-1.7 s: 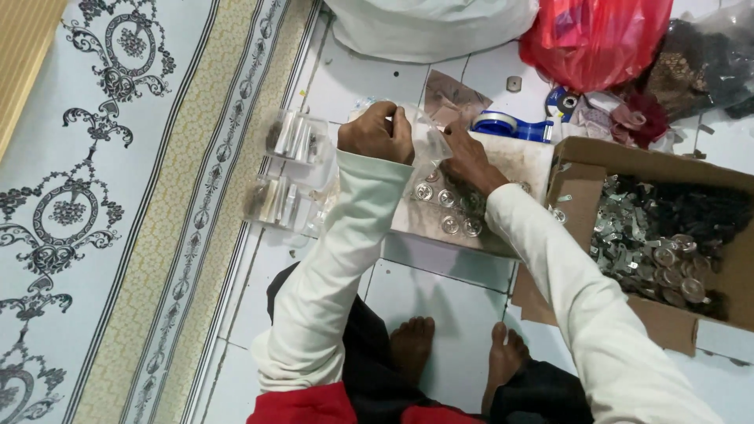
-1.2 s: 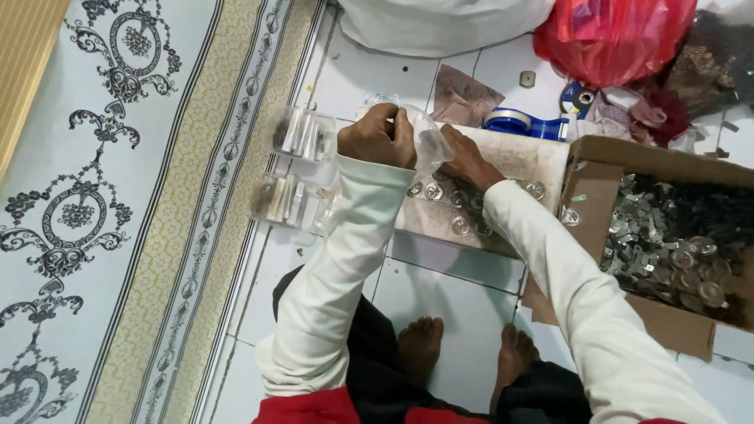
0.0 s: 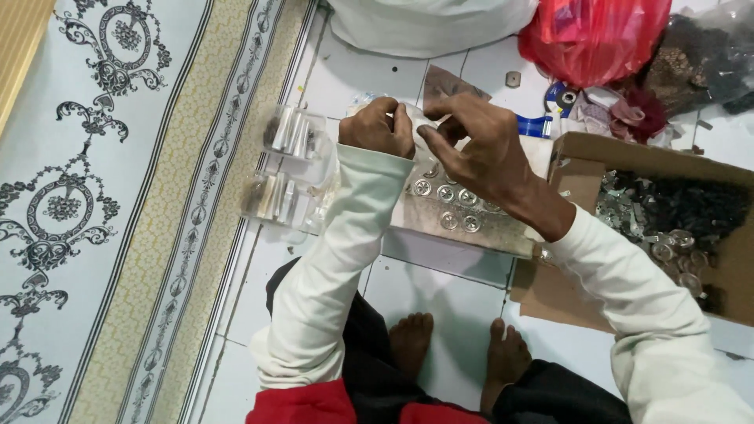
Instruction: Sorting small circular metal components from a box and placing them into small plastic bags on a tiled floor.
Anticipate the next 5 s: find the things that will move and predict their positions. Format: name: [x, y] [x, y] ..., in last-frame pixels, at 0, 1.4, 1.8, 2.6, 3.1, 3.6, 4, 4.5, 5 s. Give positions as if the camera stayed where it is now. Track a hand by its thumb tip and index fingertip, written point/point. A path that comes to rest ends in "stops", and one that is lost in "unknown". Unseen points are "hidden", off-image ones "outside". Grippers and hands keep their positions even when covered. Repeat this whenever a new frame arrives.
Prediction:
round metal snap button: hidden [496, 184] [507, 163] hidden hidden hidden hidden hidden hidden
round metal snap button: hidden [471, 177] [471, 177] [471, 177] [470, 172] [456, 168] [464, 142] [423, 134] [429, 126]
round metal snap button: hidden [449, 174] [449, 174] [449, 174] [449, 174] [449, 174] [460, 146] [420, 137] [427, 128]
right hand: [425, 123]/[427, 110] [495, 192]/[498, 176] [499, 169]/[507, 157] [465, 114]/[466, 102] [476, 181]/[467, 163] [450, 183]/[445, 160] [453, 153]/[462, 143] [420, 137]/[420, 124] [427, 128]/[430, 109]

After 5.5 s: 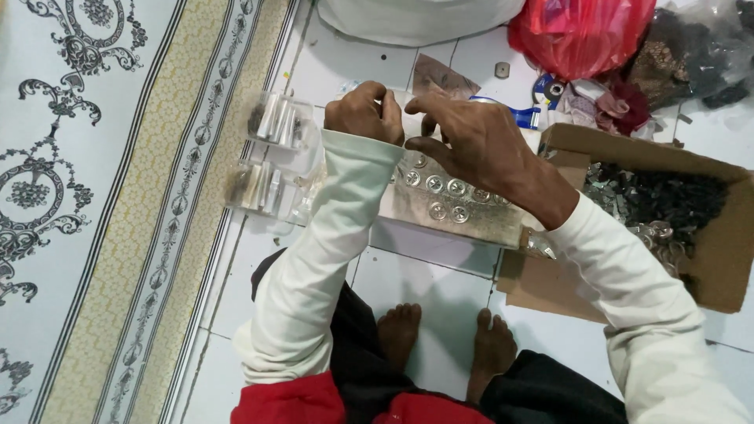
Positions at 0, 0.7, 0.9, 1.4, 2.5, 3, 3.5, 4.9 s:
left hand: [385, 99]/[385, 100] [370, 98]/[372, 99] [370, 98]/[374, 100] [369, 99]/[372, 100] [380, 100]/[383, 101] [381, 97]/[383, 103] [381, 99]/[382, 103] [389, 103]/[390, 105]
right hand: [414, 136]/[413, 110] [424, 165]/[421, 148] [421, 158]/[424, 153] [410, 162]/[415, 144] [415, 132]/[410, 115] [461, 127]/[461, 117] [512, 205]/[498, 189] [440, 107]/[438, 100]

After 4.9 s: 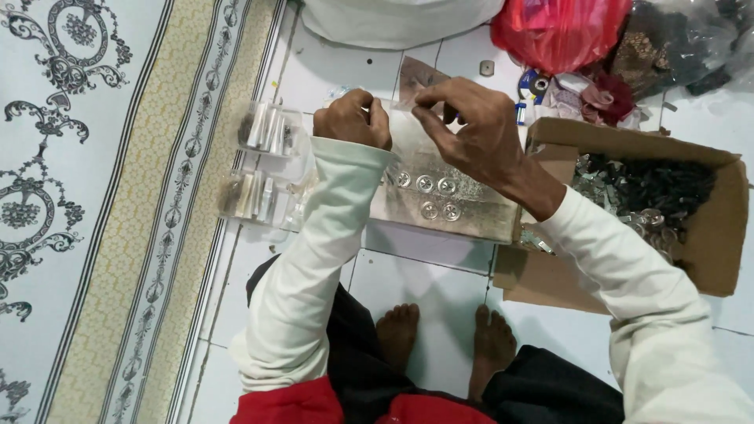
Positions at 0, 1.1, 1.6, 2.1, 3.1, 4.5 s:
small clear plastic bag: [405, 132] [402, 133] [407, 134] [400, 134] [389, 134] [404, 131]
round metal snap button: [447, 185] [431, 186] [444, 126] hidden hidden hidden
round metal snap button: [425, 183] [425, 183] [440, 131] hidden hidden hidden
left hand: [373, 106]/[373, 108] [368, 106]/[369, 111] [370, 107]/[372, 108] [371, 109]/[373, 115] [357, 107]/[358, 108] [368, 105]/[369, 106]
right hand: [420, 107]/[417, 101] [433, 198]/[418, 177] [437, 135]/[445, 131] [399, 122]/[404, 102] [398, 183]/[394, 171] [443, 133]/[441, 128]

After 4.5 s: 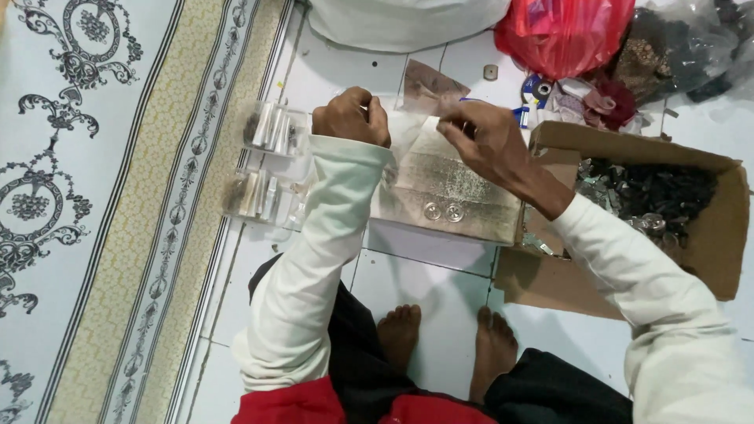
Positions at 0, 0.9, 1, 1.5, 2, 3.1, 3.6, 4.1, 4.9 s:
small clear plastic bag: [405, 130] [405, 134] [406, 134] [404, 136] [405, 136] [415, 154] [434, 168] [452, 171] [476, 172]
round metal snap button: [454, 212] [449, 208] [436, 204] [436, 212] [454, 179] hidden hidden hidden hidden
round metal snap button: [432, 211] [432, 211] [432, 211] [434, 215] [452, 182] hidden hidden hidden hidden
left hand: [370, 104]/[370, 105] [374, 105]/[374, 107] [373, 105]/[374, 107] [372, 107]/[371, 107] [374, 107]/[374, 107] [380, 114]/[376, 111] [402, 143]/[407, 136] [422, 148]/[433, 146] [453, 152]/[450, 150]
right hand: [444, 132]/[443, 127] [441, 225]/[444, 210] [432, 225]/[433, 204] [436, 225]/[428, 207] [441, 195]/[442, 182] [433, 131]/[427, 128] [451, 154]/[431, 159] [480, 176]/[497, 168] [514, 152]/[515, 112]

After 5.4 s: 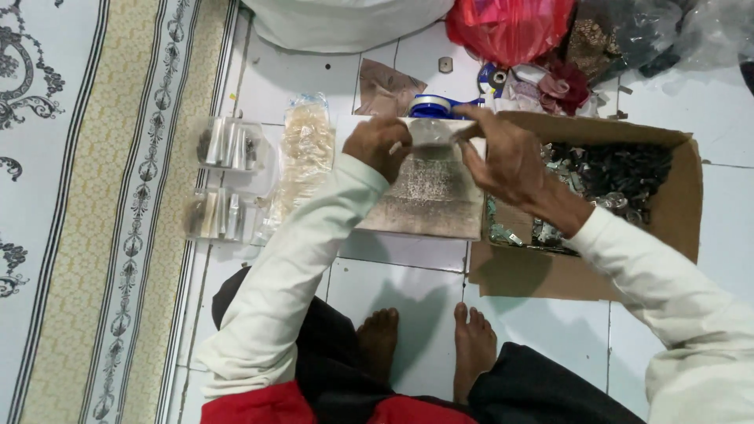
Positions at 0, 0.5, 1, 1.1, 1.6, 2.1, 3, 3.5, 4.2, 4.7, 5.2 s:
small clear plastic bag: [434, 133] [424, 182] [415, 173] [409, 180] [404, 177] [413, 179] [432, 177] [424, 125] [415, 182] [418, 188] [416, 176]
left hand: [414, 145]/[407, 147] [404, 230]/[411, 226] [412, 229]/[414, 227] [411, 230]/[415, 227] [415, 238]/[416, 229] [414, 239]/[412, 233] [408, 134]/[414, 129] [408, 133]/[415, 126] [387, 245]/[401, 237] [389, 231]/[400, 215] [397, 221]/[400, 216]
right hand: [464, 142]/[454, 115] [423, 175]/[422, 145] [419, 172]/[427, 142] [419, 183]/[422, 150] [413, 174]/[408, 147] [411, 197]/[399, 169] [455, 143]/[455, 141] [452, 145]/[445, 141] [428, 215]/[416, 188] [431, 248]/[419, 206] [436, 219]/[427, 212]

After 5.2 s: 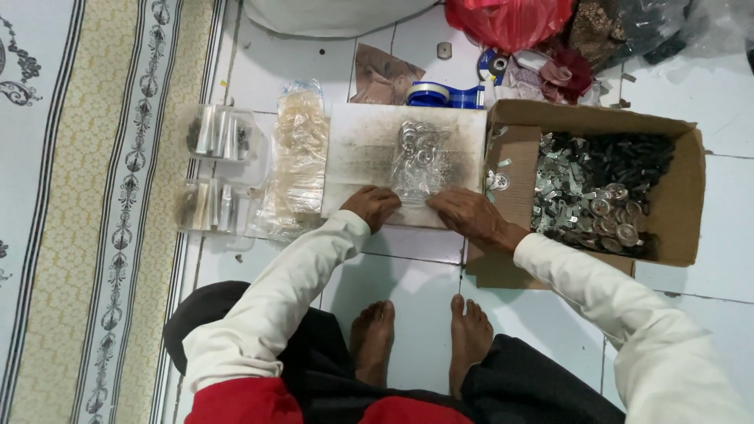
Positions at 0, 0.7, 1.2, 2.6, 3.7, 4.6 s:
left hand: [396, 209]/[399, 204] [395, 196]/[385, 186] [399, 193]/[385, 184] [400, 202]/[400, 195] [403, 187]/[405, 187] [395, 181]/[396, 169]
right hand: [437, 208]/[427, 201] [434, 205]/[443, 185] [427, 212]/[416, 191] [425, 202]/[427, 197] [435, 192]/[431, 188] [435, 180]/[436, 177]

